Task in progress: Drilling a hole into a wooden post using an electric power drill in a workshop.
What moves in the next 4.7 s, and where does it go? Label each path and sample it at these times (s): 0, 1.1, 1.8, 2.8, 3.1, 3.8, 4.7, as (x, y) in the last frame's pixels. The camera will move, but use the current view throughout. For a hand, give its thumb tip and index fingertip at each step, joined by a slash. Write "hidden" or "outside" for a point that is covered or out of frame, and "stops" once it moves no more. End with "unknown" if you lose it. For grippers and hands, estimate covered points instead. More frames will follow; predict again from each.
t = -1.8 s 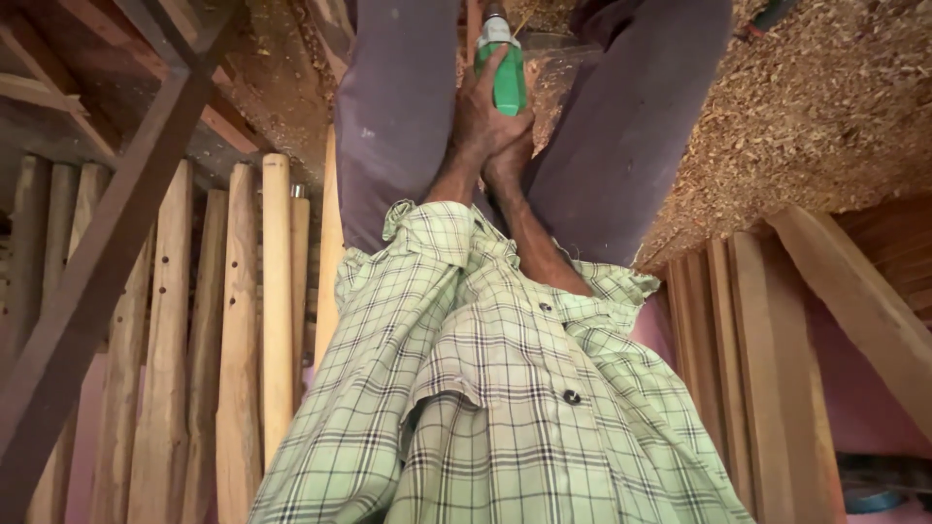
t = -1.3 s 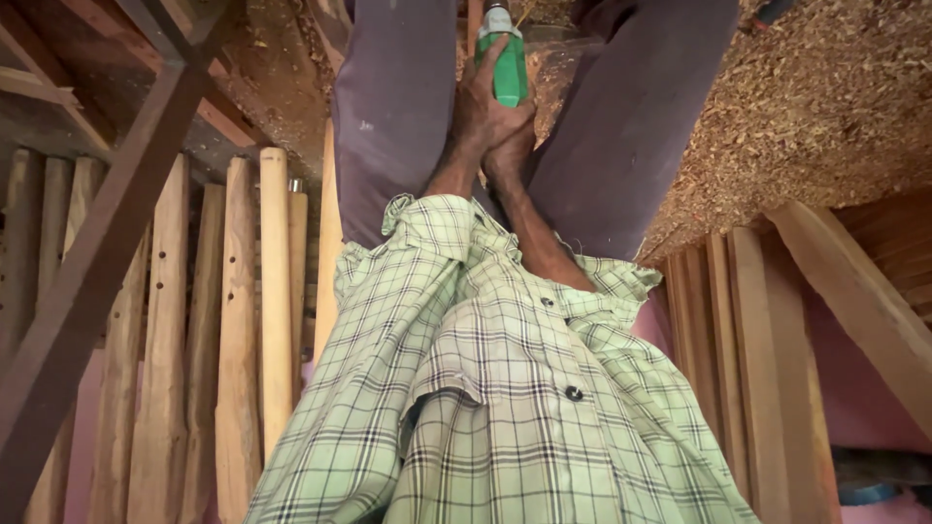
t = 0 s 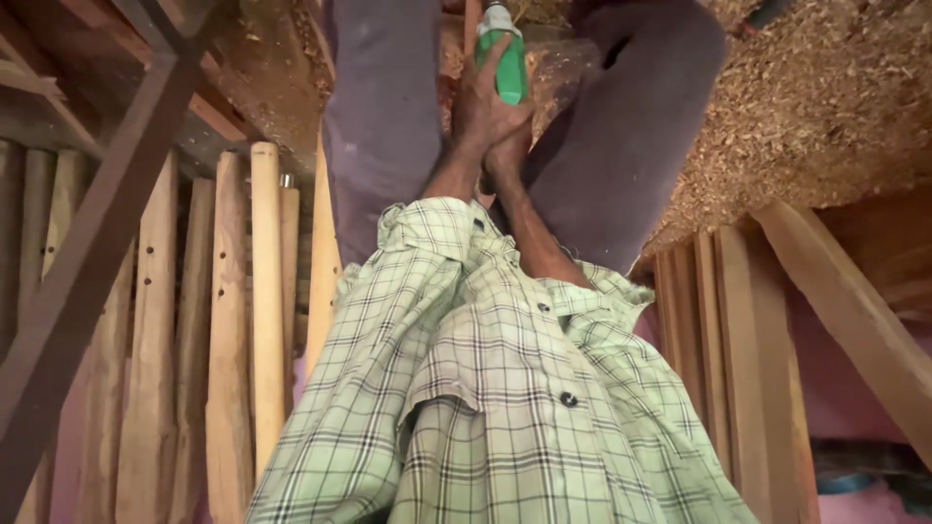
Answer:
green electric power drill: (502, 49) (501, 53) (503, 49) (503, 42) (501, 26) (499, 52) (501, 51)

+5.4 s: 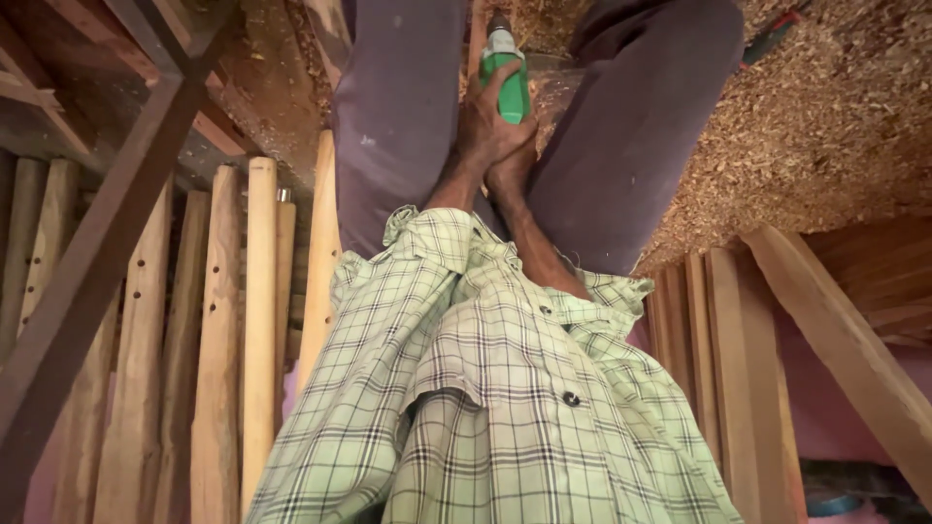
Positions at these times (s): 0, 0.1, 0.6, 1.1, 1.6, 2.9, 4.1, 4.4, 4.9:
green electric power drill: (505, 70) (508, 70) (507, 68) (504, 68) (504, 68) (504, 58) (500, 34) (497, 61) (502, 60)
left hand: (532, 113)/(518, 60) (532, 113)/(517, 61) (532, 113)/(517, 57) (530, 112)/(516, 59) (529, 115)/(515, 58) (531, 107)/(516, 50) (525, 86)/(505, 28) (526, 89)/(511, 38) (526, 100)/(517, 47)

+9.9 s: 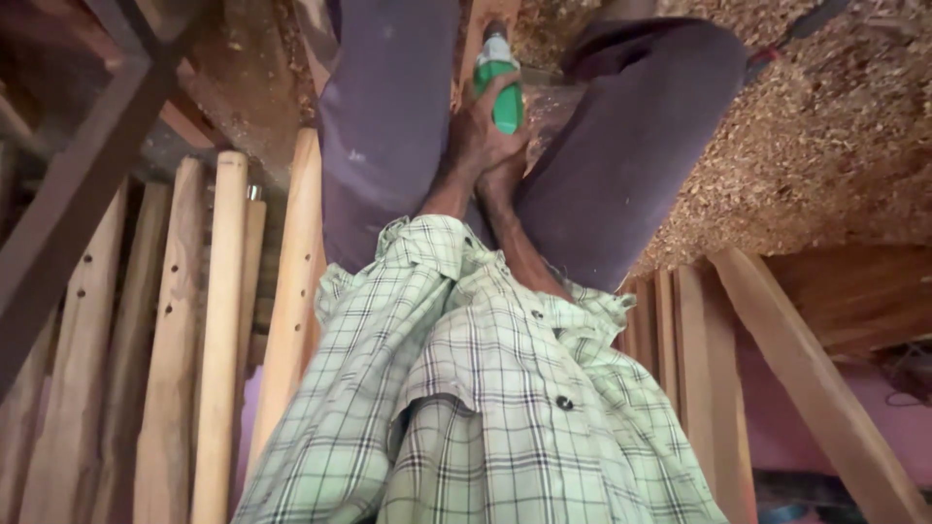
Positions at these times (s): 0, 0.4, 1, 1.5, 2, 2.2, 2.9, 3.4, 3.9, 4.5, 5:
green electric power drill: (499, 80) (501, 72) (500, 80) (496, 69) (500, 75) (498, 72) (495, 71) (494, 63) (490, 95) (502, 45) (506, 40)
left hand: (524, 119)/(518, 69) (527, 107)/(516, 63) (527, 102)/(513, 64) (520, 109)/(509, 63) (525, 115)/(515, 64) (522, 106)/(512, 66) (519, 111)/(511, 68) (518, 104)/(508, 60) (516, 110)/(505, 64) (528, 94)/(516, 33) (531, 91)/(519, 34)
right hand: (480, 127)/(509, 118) (483, 123)/(510, 116) (520, 126)/(516, 110) (477, 121)/(496, 111) (480, 124)/(499, 114) (483, 123)/(504, 111) (485, 120)/(504, 104) (476, 130)/(502, 112) (477, 113)/(504, 95) stops

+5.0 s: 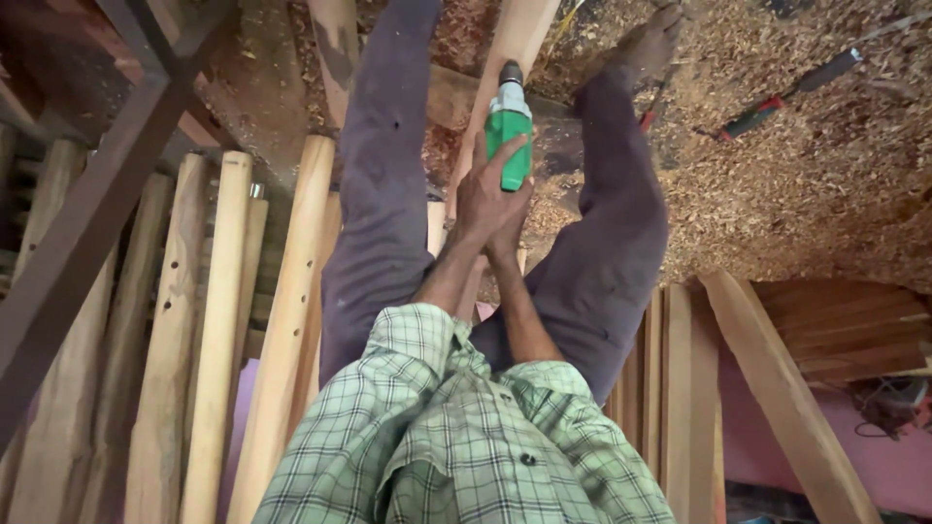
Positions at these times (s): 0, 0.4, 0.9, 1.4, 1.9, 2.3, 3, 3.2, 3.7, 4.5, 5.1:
green electric power drill: (511, 128) (515, 121) (507, 135) (511, 138) (510, 139) (512, 144) (504, 147) (508, 151) (511, 150) (516, 155) (522, 137)
left hand: (530, 182)/(522, 134) (533, 182)/(527, 130) (527, 145)/(519, 134) (529, 144)/(522, 136) (529, 144)/(520, 138) (528, 145)/(522, 140) (526, 142)/(520, 133) (525, 148)/(520, 150) (534, 147)/(525, 137) (538, 145)/(528, 143) (544, 162)/(492, 139)
right hand: (483, 184)/(512, 170) (482, 186)/(507, 175) (481, 200)/(526, 168) (485, 197)/(529, 170) (488, 198)/(529, 167) (487, 202)/(524, 173) (487, 200)/(520, 173) (489, 203)/(518, 182) (488, 207)/(510, 184) (488, 208)/(514, 187) (485, 197)/(511, 182)

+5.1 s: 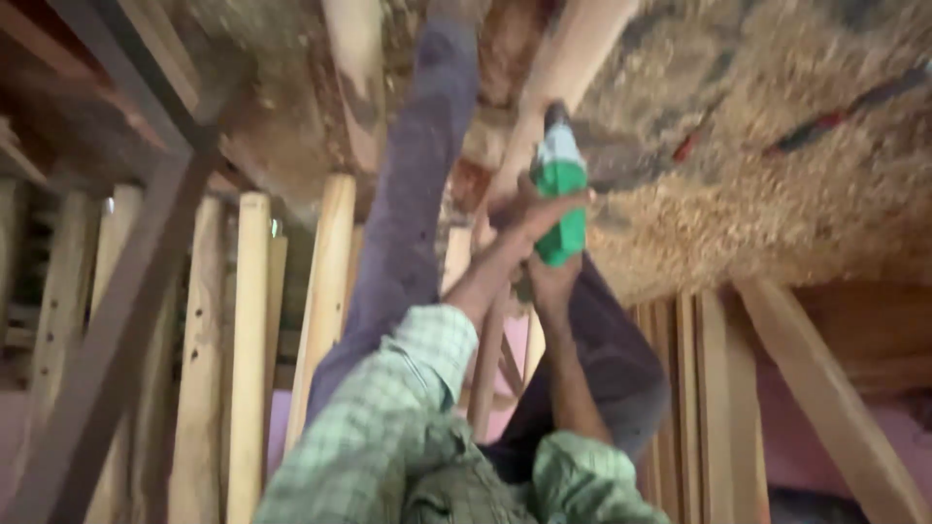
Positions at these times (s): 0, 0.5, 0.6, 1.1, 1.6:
green electric power drill: (559, 183) (556, 198) (557, 203) (556, 206) (559, 218)
left hand: (585, 209)/(523, 183) (579, 210)/(573, 204) (581, 211)/(577, 204) (576, 212)/(571, 205) (586, 226)/(572, 211)
right hand: (525, 255)/(550, 234) (534, 258)/(564, 234) (534, 262)/(567, 232) (535, 266)/(569, 233) (538, 278)/(565, 246)

